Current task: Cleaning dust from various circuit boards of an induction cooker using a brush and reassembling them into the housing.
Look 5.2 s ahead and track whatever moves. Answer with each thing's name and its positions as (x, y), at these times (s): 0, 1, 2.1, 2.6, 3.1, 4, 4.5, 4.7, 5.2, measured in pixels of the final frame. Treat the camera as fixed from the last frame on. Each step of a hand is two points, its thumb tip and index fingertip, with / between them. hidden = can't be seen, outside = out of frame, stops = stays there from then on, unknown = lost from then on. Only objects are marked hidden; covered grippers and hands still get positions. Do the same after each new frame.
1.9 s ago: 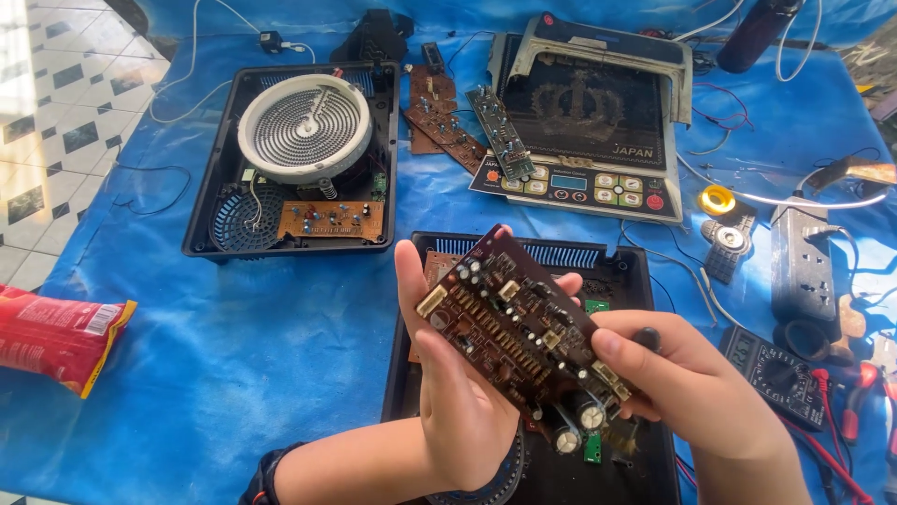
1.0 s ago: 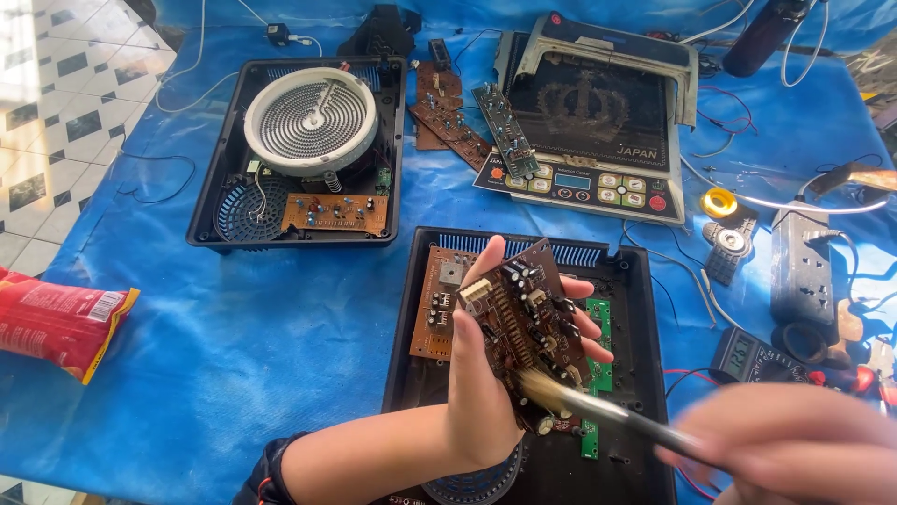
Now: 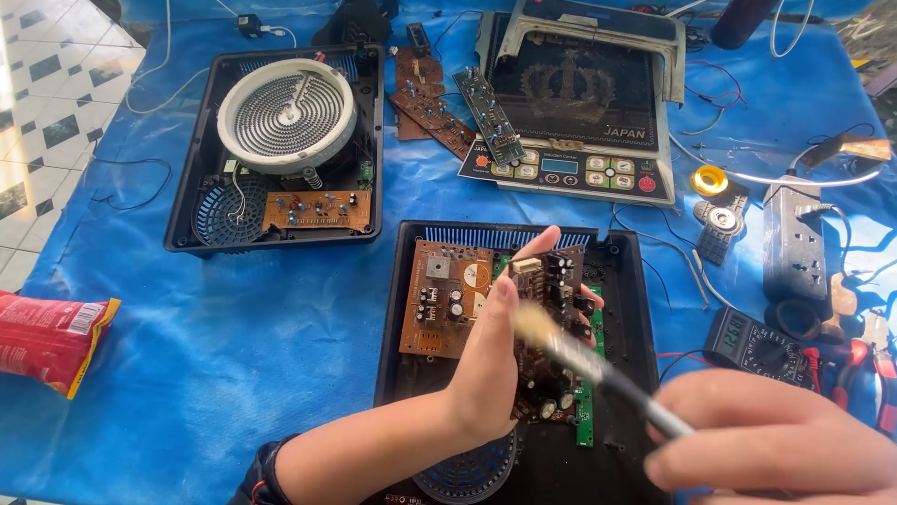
dark brown circuit board with capacitors: (547, 334) (556, 334) (526, 308) (538, 312) (553, 314) (552, 324) (544, 313) (533, 305) (533, 313)
black-handled paintbrush: (624, 389) (652, 415) (641, 375) (692, 301) (772, 300) (743, 308) (717, 322) (727, 320) (692, 349)
left hand: (502, 278)/(556, 232) (514, 291)/(550, 231) (482, 259)/(515, 199) (489, 263)/(523, 205) (509, 271)/(534, 222) (502, 279)/(531, 243) (490, 270)/(524, 234) (478, 261)/(514, 222) (479, 262)/(517, 229)
right hand: (678, 500)/outside (711, 503)/outside (756, 483)/(710, 468) (854, 424)/(718, 398) outside/(788, 331) outside/(793, 340) outside/(771, 357) outside/(775, 363) outside/(748, 413)

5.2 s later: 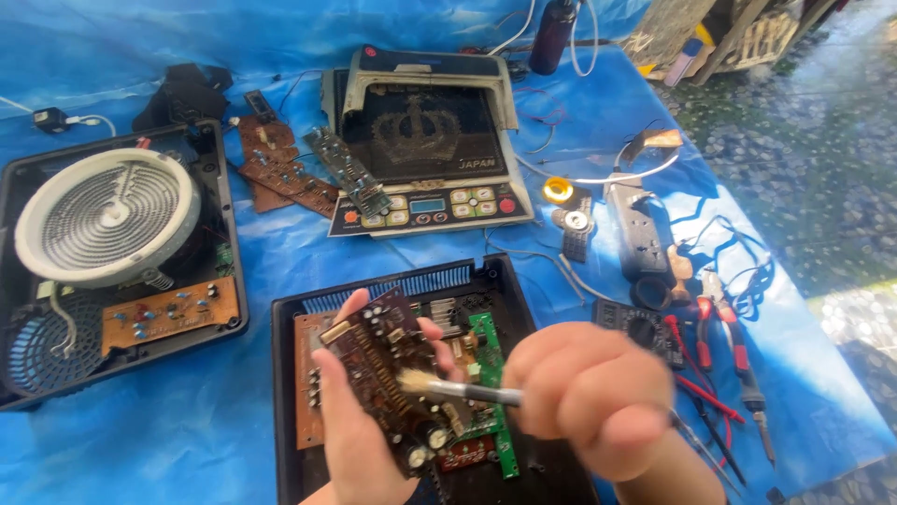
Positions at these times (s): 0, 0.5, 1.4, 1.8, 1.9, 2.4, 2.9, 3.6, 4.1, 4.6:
dark brown circuit board with capacitors: (398, 379) (397, 383) (363, 366) (355, 364) (343, 364) (321, 455) outside outside outside outside
black-handled paintbrush: (510, 397) (490, 448) (487, 430) (474, 407) (480, 450) outside outside outside outside outside
left hand: (322, 347)/(367, 294) (328, 360)/(384, 304) (271, 350)/(319, 293) (265, 339)/(308, 288) (251, 343)/(294, 289) (193, 439)/(265, 352) outside outside outside outside
right hand: (649, 422)/(579, 437) (617, 452)/(592, 468) (576, 422)/(568, 444) (581, 383)/(558, 415) (580, 373)/(568, 438) outside outside outside unknown

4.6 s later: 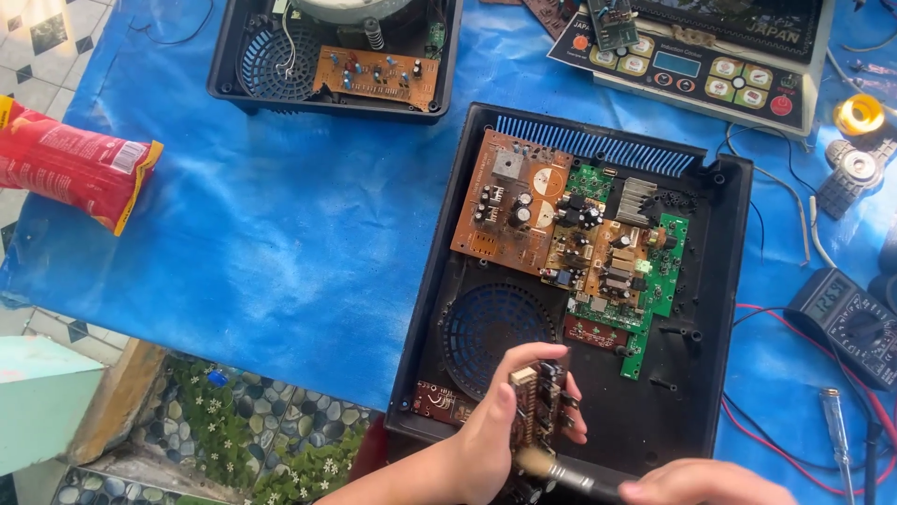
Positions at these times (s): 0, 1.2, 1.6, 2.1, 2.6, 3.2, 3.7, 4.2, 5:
dark brown circuit board with capacitors: (535, 428) (509, 404) (506, 404) (504, 405) (505, 403) (500, 404) (507, 407) (512, 410) (515, 426)
black-handled paintbrush: (603, 487) (609, 460) (602, 471) (581, 467) (587, 468) (691, 469) (628, 444) (612, 436) (609, 429)
left hand: (504, 380)/(560, 352) (467, 356)/(523, 326) (467, 357)/(523, 327) (468, 368)/(523, 340) (461, 369)/(516, 328) (457, 363)/(509, 319) (455, 364)/(512, 319) (457, 366)/(521, 334) (461, 350)/(523, 337)
right hand: outside/(636, 481) outside/(616, 474) outside/(623, 477) outside/(620, 481) outside/(615, 482) outside (497, 492)/(499, 452) (522, 479)/(503, 465) (537, 501)/(528, 479)

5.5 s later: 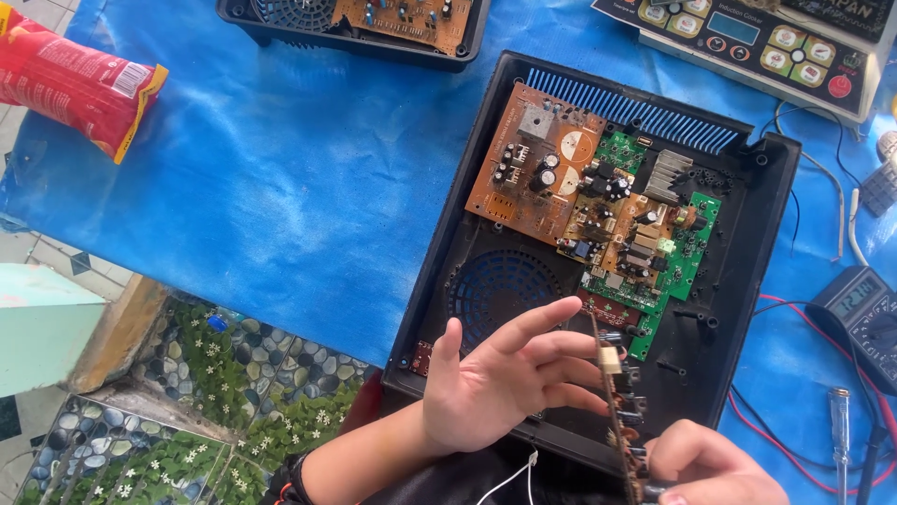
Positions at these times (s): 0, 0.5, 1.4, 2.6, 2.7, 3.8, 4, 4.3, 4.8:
dark brown circuit board with capacitors: (621, 414) (778, 467) (608, 426) (628, 401) (630, 403) (625, 404) (626, 405) (623, 404) (610, 408)
black-handled paintbrush: hidden hidden (758, 489) (711, 478) (714, 475) (699, 458) stops
left hand: (456, 319)/(576, 302) (490, 342)/(499, 391) (531, 411)/(546, 406) (585, 375)/(582, 384) (585, 377)/(584, 383) (577, 378)/(576, 387) (576, 378)/(576, 387) (550, 370)/(580, 376) (502, 345)/(525, 374)
right hand: outside outside (728, 504)/(646, 476) (660, 467)/(647, 447) (658, 464)/(648, 434) (650, 440)/(652, 434) (651, 442)/(652, 433) (653, 434)/(652, 433) (655, 429)/(660, 446)

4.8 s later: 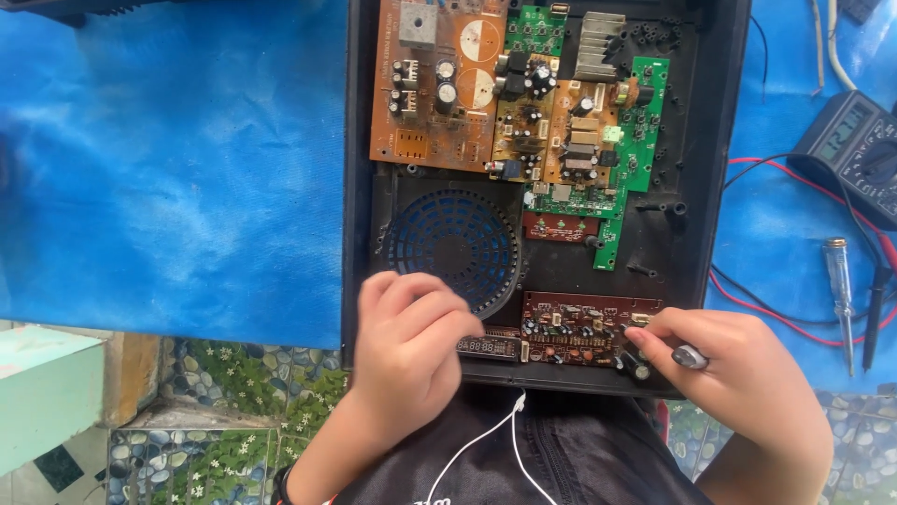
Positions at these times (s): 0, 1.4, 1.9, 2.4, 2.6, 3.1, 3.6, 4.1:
black-handled paintbrush: (691, 358) (683, 364) (689, 384) (695, 391) (736, 401) (744, 340) (744, 284) (741, 238)
left hand: (435, 315)/(470, 337) (426, 354)/(414, 344) (432, 347)/(419, 337) (436, 350)/(418, 343) (434, 353)/(416, 344) (342, 305)/(336, 249) (302, 318)/(330, 237) (285, 310)/(310, 231)
right hand: (637, 342)/(647, 357) (629, 354)/(634, 358) (637, 390)/(633, 347) (642, 393)/(631, 346) (664, 393)/(657, 361) (695, 311)/(696, 313) (696, 239)/(689, 230) (711, 196)/(746, 162)

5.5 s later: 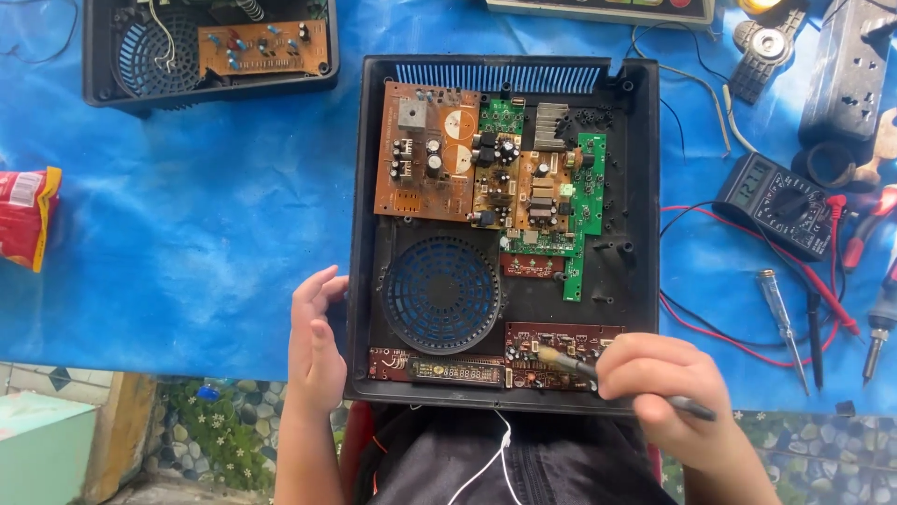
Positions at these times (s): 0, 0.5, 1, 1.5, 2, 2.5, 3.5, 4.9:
black-handled paintbrush: (617, 379) (615, 405) (565, 402) (541, 421) (591, 404) (681, 395) (617, 375) (602, 395)
left hand: (315, 324)/(334, 272) (319, 323)/(338, 273) (320, 319)/(342, 272) (313, 320)/(342, 272) (320, 319)/(346, 273) (324, 316)/(349, 273) (326, 311)/(356, 277) (325, 306)/(359, 275)
right hand: (663, 413)/(618, 412) (643, 469)/(608, 443) (583, 479)/(566, 448) (565, 477)/(546, 449) (623, 467)/(605, 446) (716, 433)/(669, 417) (629, 433)/(612, 426) (622, 400)/(648, 422)

